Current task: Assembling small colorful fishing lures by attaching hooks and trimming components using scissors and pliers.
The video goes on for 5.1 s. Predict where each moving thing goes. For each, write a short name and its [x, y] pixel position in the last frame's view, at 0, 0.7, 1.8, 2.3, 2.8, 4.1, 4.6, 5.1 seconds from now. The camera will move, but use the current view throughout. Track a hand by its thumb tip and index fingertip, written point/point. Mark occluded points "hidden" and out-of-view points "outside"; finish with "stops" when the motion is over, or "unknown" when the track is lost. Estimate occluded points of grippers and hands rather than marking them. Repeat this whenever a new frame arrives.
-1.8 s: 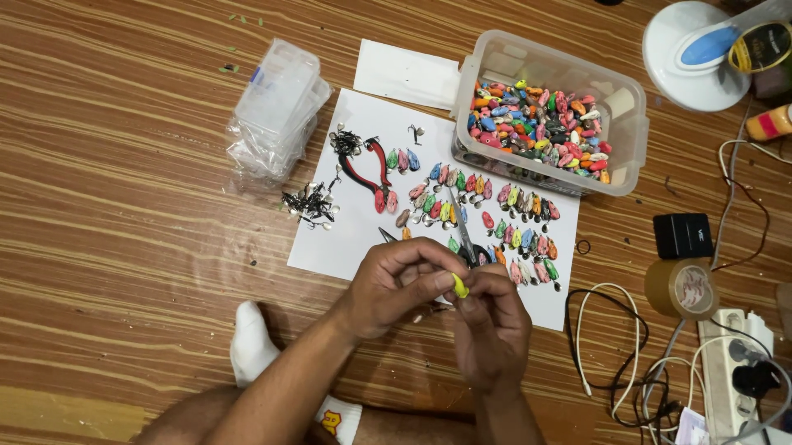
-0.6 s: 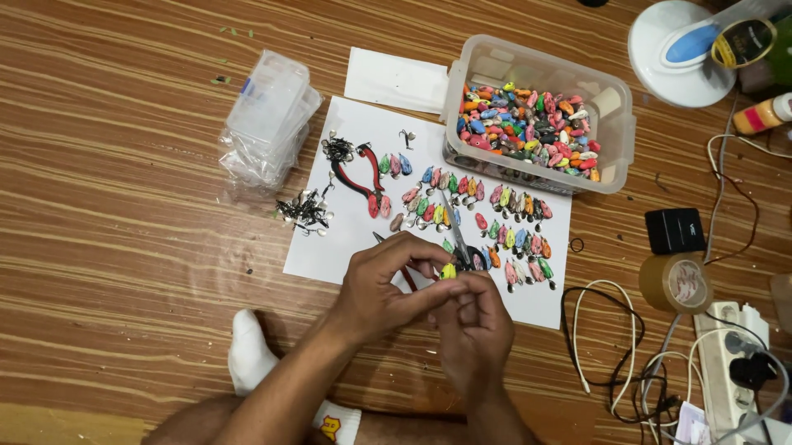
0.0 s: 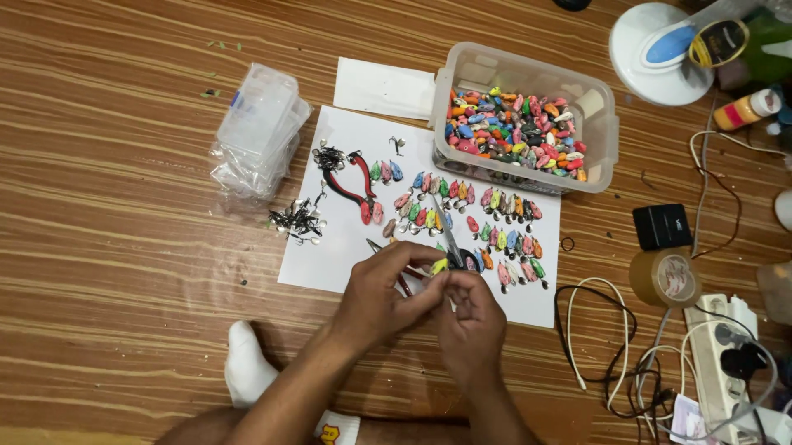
yellow frog fishing lure: [439, 266] hidden [431, 282] [436, 282] [427, 281] [461, 269] [464, 276] [471, 275]
left hand: [441, 282]/[438, 260] [418, 282]/[424, 269] [436, 293]/[437, 283] [436, 294]/[434, 289] [438, 288]/[435, 284] [438, 263]/[442, 259] [443, 275]/[450, 272] [448, 279]/[455, 277]
right hand: [432, 294]/[436, 283] [504, 275]/[537, 253] [462, 293]/[463, 286] [466, 292]/[476, 287] [473, 291]/[473, 270] [465, 283]/[471, 262] [485, 281]/[485, 274] [498, 271]/[496, 267]

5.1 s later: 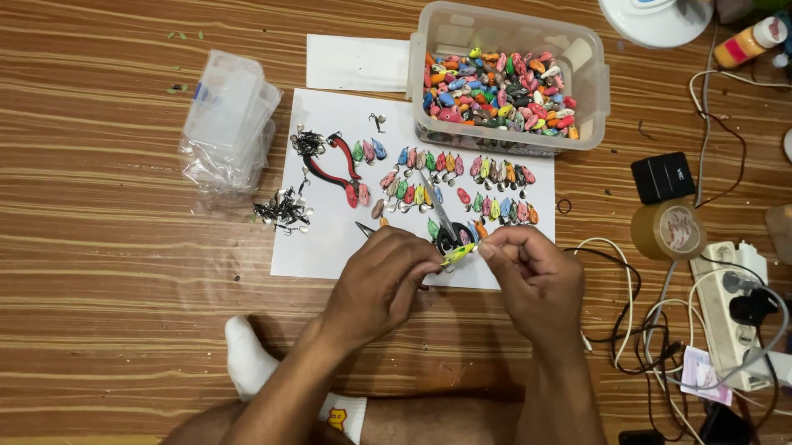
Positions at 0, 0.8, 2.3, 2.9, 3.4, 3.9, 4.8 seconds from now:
yellow frog fishing lure: [458, 255] [445, 252] [422, 240] [422, 244] [414, 238] [416, 253] [428, 260]
left hand: [433, 261]/[440, 259] [454, 261]/[436, 248] [416, 245]/[391, 242] [415, 250]/[396, 242] [410, 244]/[390, 231] [413, 262]/[424, 247] [418, 251]/[422, 254]
right hand: [487, 247]/[485, 244] [463, 247]/[454, 238] [439, 257]/[437, 254] [436, 264]/[436, 258] [434, 255]/[432, 245] [443, 258]/[437, 252] [443, 270]/[442, 257]

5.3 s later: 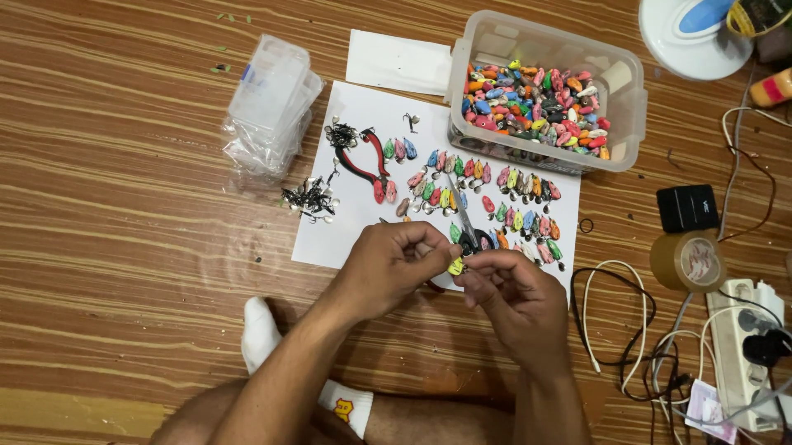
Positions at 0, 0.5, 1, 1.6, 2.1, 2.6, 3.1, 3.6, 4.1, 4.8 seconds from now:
yellow frog fishing lure: [455, 266] [463, 261] [462, 260] [458, 258] [474, 255] [512, 258] [552, 268] [494, 256] [469, 253] [420, 220]
left hand: [450, 256]/[449, 266] [459, 271]/[471, 254] [453, 267]/[469, 257] [455, 268]/[471, 252] [463, 270]/[478, 241] [492, 260]/[505, 246] [527, 264]/[535, 251] [457, 259]/[468, 239] [449, 266]/[459, 247] [409, 220]/[421, 201]
right hand: [468, 282]/[468, 265] [479, 280]/[485, 261] [479, 280]/[488, 263] [465, 271]/[471, 252] [482, 279]/[487, 255] [524, 284]/[535, 265] [570, 296]/[582, 281] [532, 285]/[538, 269] [495, 277]/[499, 259] [447, 228]/[443, 201]

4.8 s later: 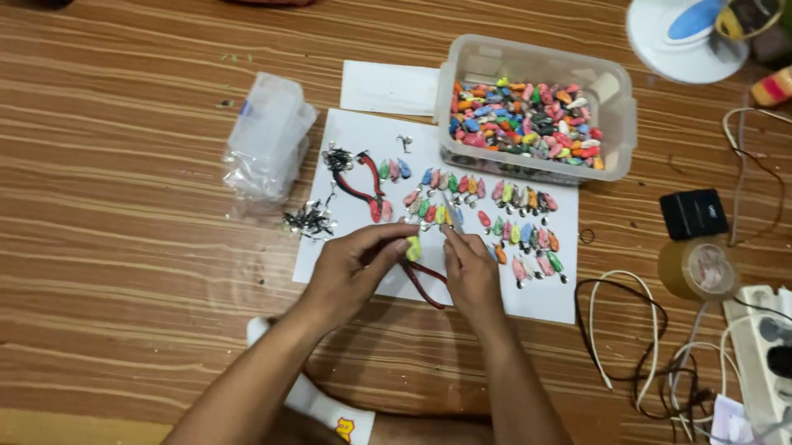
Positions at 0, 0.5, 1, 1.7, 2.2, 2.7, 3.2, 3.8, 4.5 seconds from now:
yellow frog fishing lure: [412, 247] [421, 258] [414, 265] [434, 259] [440, 267] [440, 261] [442, 267] stops
red-handled needle-nose pliers: [411, 269] [412, 258] [461, 265] [487, 255] [476, 283] [497, 275] [514, 279] [523, 280] [522, 277]
left hand: [402, 248]/[413, 229] [426, 276]/[431, 241] [420, 278]/[428, 250] [425, 275]/[433, 246] [440, 274]/[446, 254] [421, 264]/[435, 247] [437, 277]/[445, 257] [429, 276]/[436, 253] [434, 274]/[452, 270]
right hand: [446, 252]/[441, 226] [417, 293]/[435, 275] [467, 289]/[472, 275] [450, 269]/[448, 261] [454, 266]/[448, 266] [459, 268]/[448, 272] [455, 280]/[458, 265] [457, 282]/[459, 270] [463, 281]/[461, 269]

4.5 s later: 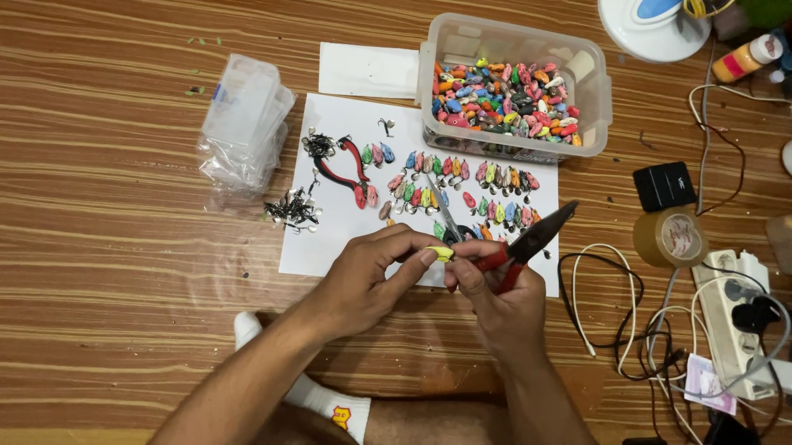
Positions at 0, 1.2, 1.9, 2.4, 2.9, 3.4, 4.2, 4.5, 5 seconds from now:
yellow frog fishing lure: [439, 253] [430, 255] [436, 251] [430, 250] [429, 255] [427, 259] [414, 241] [417, 242] [428, 242]
red-handled needle-nose pliers: [517, 252] [513, 251] [498, 254] [497, 245] [494, 248] [484, 263] [466, 227] [396, 256] [385, 264]
left hand: [431, 255]/[448, 250] [430, 263]/[427, 255] [423, 252]/[427, 243] [425, 254]/[430, 243] [426, 258]/[432, 250] [428, 259]/[432, 253] [419, 245]/[412, 219] [416, 250]/[414, 227] [418, 249]/[421, 234]
right hand: [459, 261]/[455, 250] [460, 260]/[460, 252] [450, 263]/[450, 249] [444, 263]/[446, 244] [446, 254]/[444, 245] [444, 256]/[440, 249] [453, 239]/[444, 234] [393, 276]/[404, 276] [438, 249]/[431, 234]

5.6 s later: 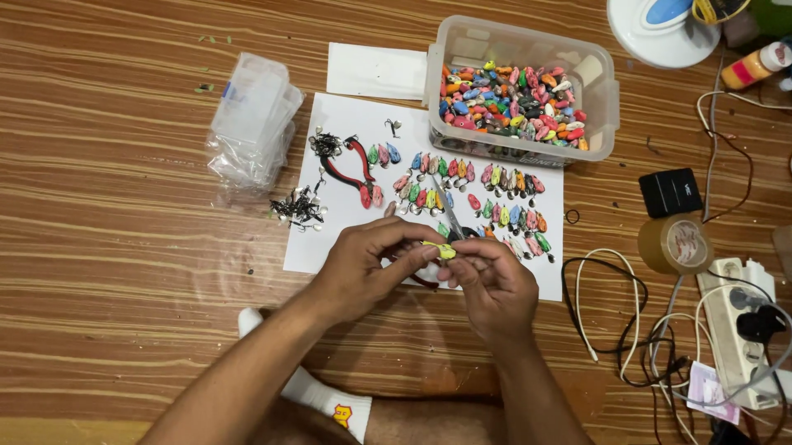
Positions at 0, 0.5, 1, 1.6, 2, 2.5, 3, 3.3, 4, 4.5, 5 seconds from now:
yellow frog fishing lure: [441, 251] [439, 254] [437, 257] [439, 256] [438, 256] [430, 243] [423, 249] [424, 239] [443, 256] [444, 256] [456, 276]
red-handled needle-nose pliers: [412, 268] [412, 268] [412, 268] [412, 268] [412, 268] [412, 268] [395, 255] [437, 246] [492, 310] [493, 306] [495, 316]
left hand: [430, 253]/[438, 240] [428, 260]/[443, 240] [428, 265]/[439, 246] [428, 265]/[442, 243] [427, 260]/[443, 239] [419, 241]/[439, 226] [429, 266]/[435, 241] [426, 257]/[436, 233] [442, 287]/[450, 259] [442, 289]/[452, 260] [448, 306]/[464, 281]
right hand: [457, 259]/[457, 244] [459, 262]/[457, 248] [457, 269]/[457, 255] [444, 280]/[456, 257] [441, 277]/[459, 261] [436, 269]/[457, 249] [400, 276]/[410, 245] [443, 265]/[446, 252] [493, 302]/[485, 294] [503, 301]/[491, 281] [505, 307]/[494, 296]

